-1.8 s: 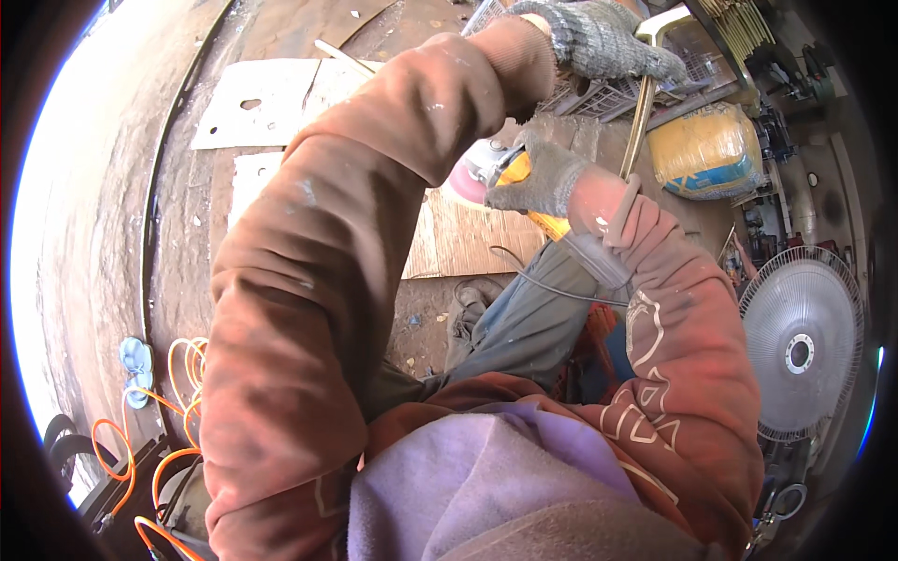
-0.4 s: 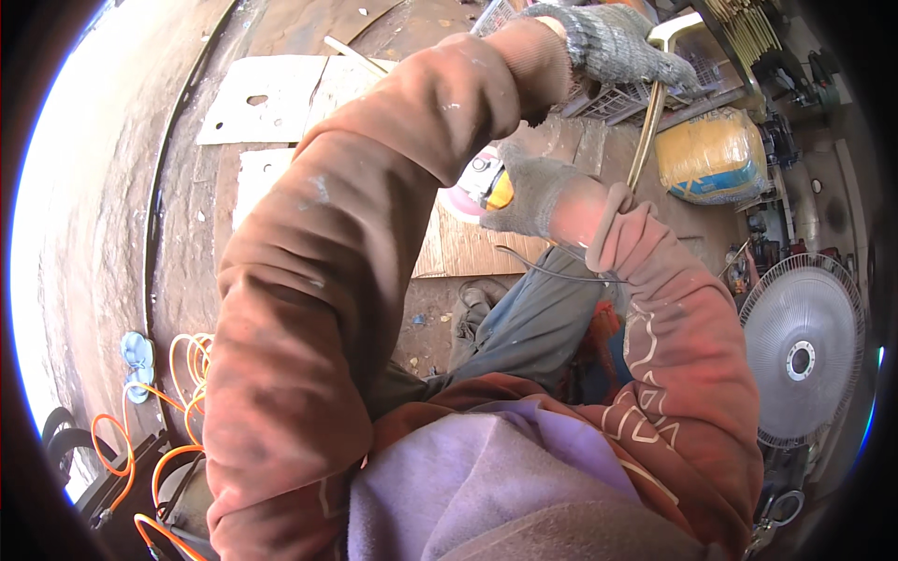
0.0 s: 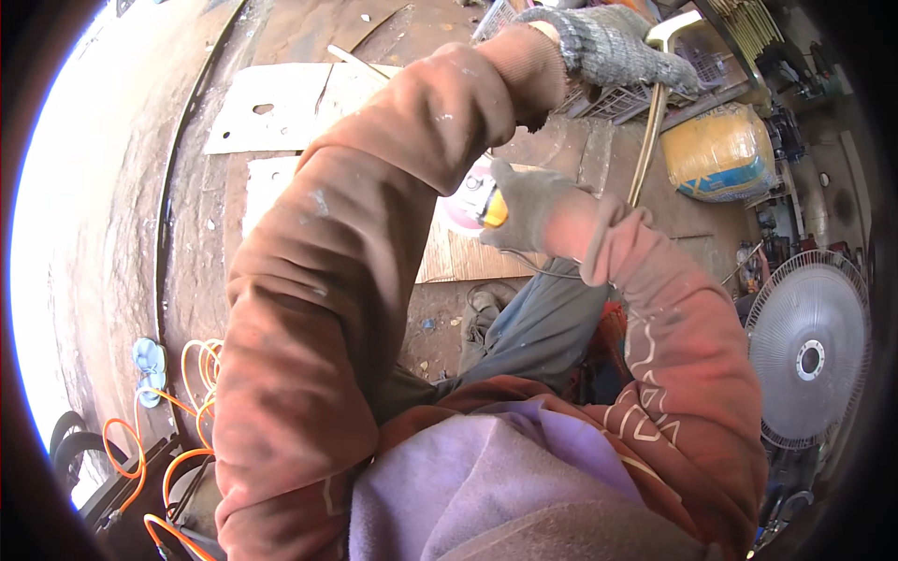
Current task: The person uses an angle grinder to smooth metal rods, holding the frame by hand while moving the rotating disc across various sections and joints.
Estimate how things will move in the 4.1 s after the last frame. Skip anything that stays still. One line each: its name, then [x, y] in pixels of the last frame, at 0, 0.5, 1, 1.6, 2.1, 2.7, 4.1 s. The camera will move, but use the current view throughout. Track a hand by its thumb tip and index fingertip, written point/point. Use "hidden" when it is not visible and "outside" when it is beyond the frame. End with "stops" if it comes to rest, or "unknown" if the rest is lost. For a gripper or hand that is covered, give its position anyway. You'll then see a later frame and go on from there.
yellow angle grinder: [492, 208] [499, 197] [500, 199] [529, 244] [720, 335] [552, 222] [712, 242]
brass rod frame: [652, 126] [652, 124] [652, 127] [652, 128] [487, 158] [614, 252] [506, 166]
left hand: [696, 77]/[687, 89] [695, 76]/[680, 88] [691, 76]/[678, 87] [690, 79]/[675, 84] [679, 60]/[672, 60] [668, 204]/[678, 166] outside
right hand: [498, 240]/[510, 183] [509, 223]/[515, 174] [506, 223]/[511, 175] [518, 273]/[540, 215] [695, 335]/[717, 272] [539, 245]/[537, 208] [727, 214]/[714, 201]

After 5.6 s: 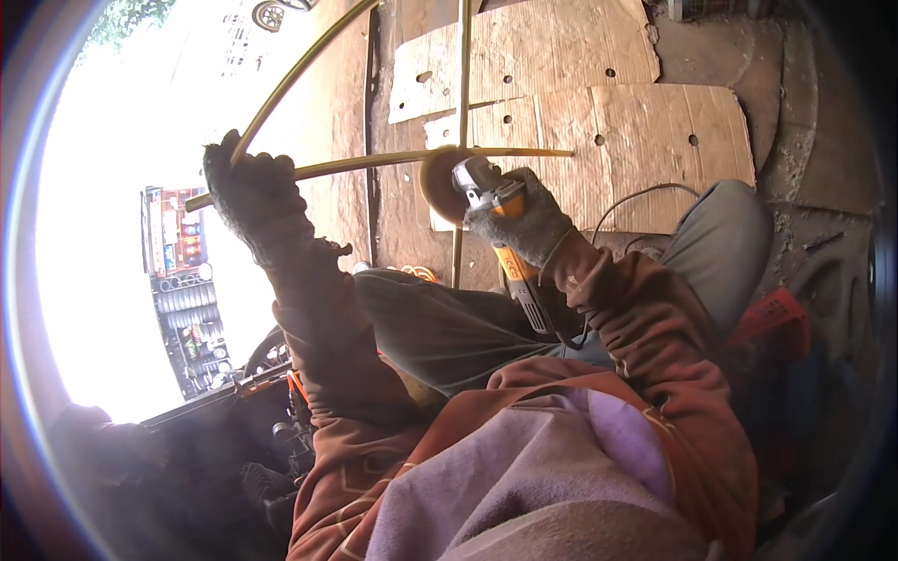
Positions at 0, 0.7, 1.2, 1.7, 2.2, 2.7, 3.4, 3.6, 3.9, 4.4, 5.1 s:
yellow angle grinder: [505, 224] [504, 209] [508, 214] [503, 222] [524, 204] [541, 197] [500, 206] [497, 197] [494, 207] [501, 188] [541, 166]
brass rod frame: [460, 149] [456, 138] [450, 138] [465, 136] [431, 171] [386, 177] [433, 138] [437, 138] [437, 138] [436, 129] [457, 88]
left hand: [226, 149]/[244, 144] [233, 110]/[244, 110] [226, 118]/[239, 122] [242, 88]/[246, 78] [234, 53]/[272, 56] [214, 90]/[231, 77] [254, 116]/[270, 106] [262, 121]/[277, 112] [260, 125]/[271, 114] [253, 117]/[264, 105] outside
right hand: [474, 224]/[491, 194] [479, 220]/[504, 183] [478, 205]/[494, 176] [483, 246]/[505, 197] [504, 226]/[532, 168] [514, 217]/[543, 173] [468, 216]/[486, 179] [464, 197]/[486, 169] [469, 196]/[484, 176] [471, 182]/[488, 159] [510, 167]/[527, 137]

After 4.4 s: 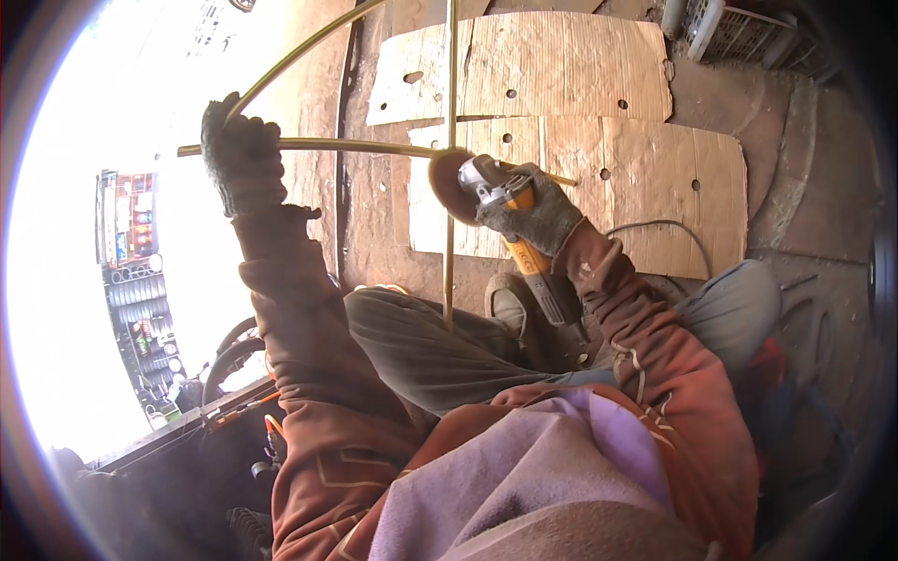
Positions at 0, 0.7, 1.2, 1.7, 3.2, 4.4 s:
yellow angle grinder: [516, 224] [565, 208] [574, 168] [585, 166] [663, 215] [674, 222]
brass rod frame: [448, 147] [493, 108] [508, 94] [507, 96] [381, 115] [450, 117]
left hand: [225, 109]/[240, 94] outside outside outside [420, 123]/[387, 123] [179, 30]/[178, 38]
right hand: [486, 216]/[501, 188] [534, 205]/[551, 171] [560, 188]/[581, 134] [557, 184]/[585, 139] [698, 169]/[692, 159] [687, 168]/[680, 160]

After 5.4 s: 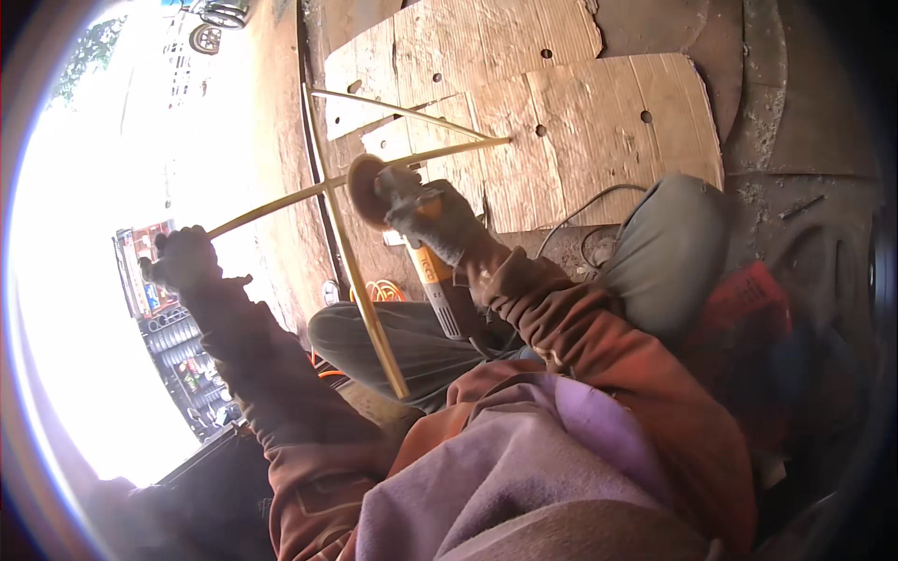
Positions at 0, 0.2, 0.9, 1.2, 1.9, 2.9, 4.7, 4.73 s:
yellow angle grinder: [424, 241] [437, 244] [453, 242] [413, 239] [464, 227] [462, 229] [415, 263] [410, 264]
brass rod frame: [328, 185] [321, 190] [311, 188] [310, 192] [316, 205] [323, 161] [334, 177] [334, 175]
left hand: [138, 256]/[161, 242] [135, 255]/[152, 238] [125, 239]/[147, 216] [129, 244]/[147, 223] [143, 266]/[161, 250] [109, 204]/[132, 222] [110, 247]/[136, 256] [112, 244]/[138, 253]
right hand: [397, 218]/[405, 201] [413, 218]/[426, 198] [435, 211]/[450, 199] [402, 228]/[417, 204] [463, 188]/[456, 190] [453, 179]/[445, 180] [395, 227]/[400, 231] [391, 229]/[397, 234]

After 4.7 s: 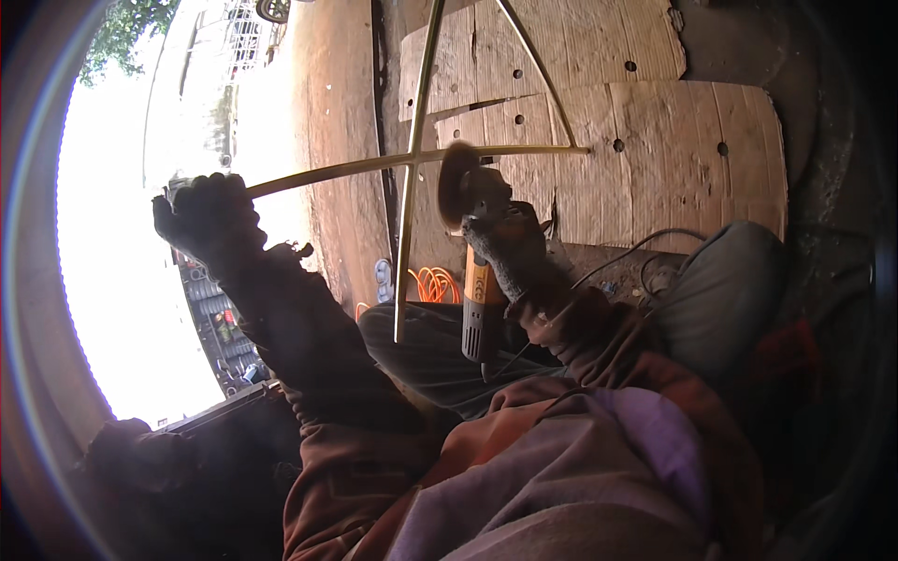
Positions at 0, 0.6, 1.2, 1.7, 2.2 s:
yellow angle grinder: [480, 261] [477, 257] [531, 244] [550, 237] [553, 239]
left hand: [167, 195]/[195, 206] [169, 191]/[195, 202] [218, 174]/[219, 195] [224, 168]/[230, 173] [212, 175]/[221, 186]
right hand: [467, 222]/[471, 228] [471, 218]/[477, 216] [525, 197]/[522, 196] [542, 188]/[535, 188] [542, 194]/[542, 194]

